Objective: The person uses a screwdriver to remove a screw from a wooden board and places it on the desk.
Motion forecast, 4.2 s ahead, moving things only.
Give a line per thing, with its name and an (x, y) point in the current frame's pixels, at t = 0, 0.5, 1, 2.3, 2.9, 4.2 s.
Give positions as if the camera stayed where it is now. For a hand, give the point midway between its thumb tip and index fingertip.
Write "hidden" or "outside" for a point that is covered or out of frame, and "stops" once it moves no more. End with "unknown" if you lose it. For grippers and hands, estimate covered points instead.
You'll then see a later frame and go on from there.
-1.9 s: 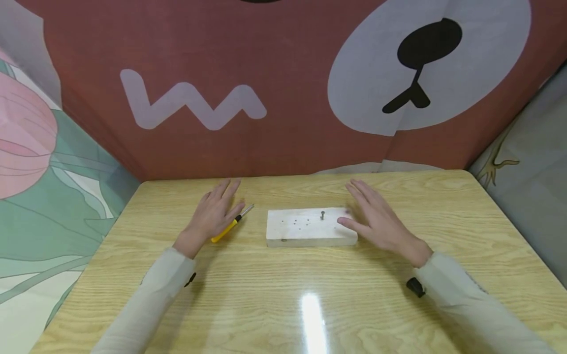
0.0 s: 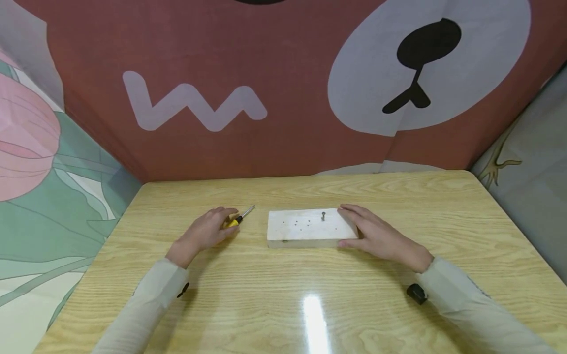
yellow-handled screwdriver: (234, 223) (234, 223) (232, 219) (252, 200) (263, 198) (298, 192)
left hand: (240, 221) (237, 226) (235, 220) (254, 201) (260, 202) (298, 188)

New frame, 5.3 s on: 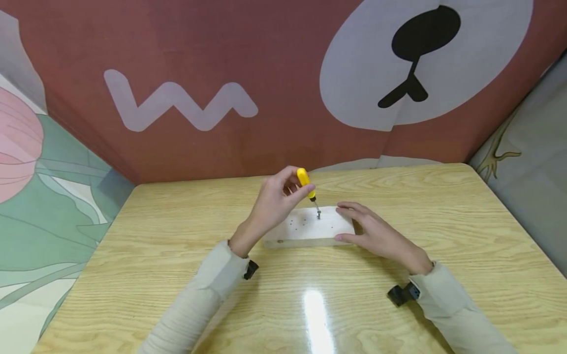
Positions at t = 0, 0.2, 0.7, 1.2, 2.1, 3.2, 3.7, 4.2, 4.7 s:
left hand: (313, 185) (315, 184) (323, 178) (325, 176) (329, 182) (324, 180) (324, 177) (325, 179) (326, 184)

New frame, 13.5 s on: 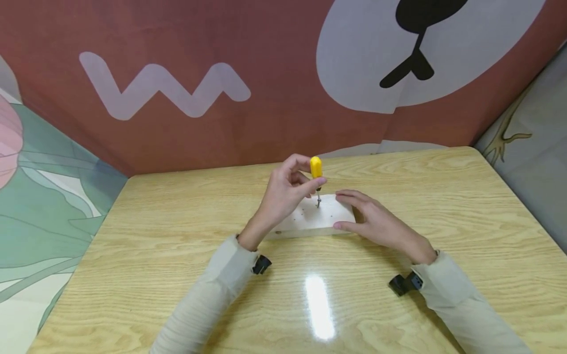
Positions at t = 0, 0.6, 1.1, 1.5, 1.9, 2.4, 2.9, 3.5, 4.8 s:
yellow-handled screwdriver: (317, 177) (316, 176) (301, 176) (290, 178) (277, 180) (270, 181) (260, 181) (246, 188) (236, 196)
small metal screw: (319, 204) (320, 204) (319, 204) (319, 204) (317, 204) (318, 204) (318, 205) (339, 196) (367, 198)
left hand: (324, 175) (323, 174) (308, 174) (296, 177) (285, 181) (278, 183) (267, 183) (250, 189) (236, 199)

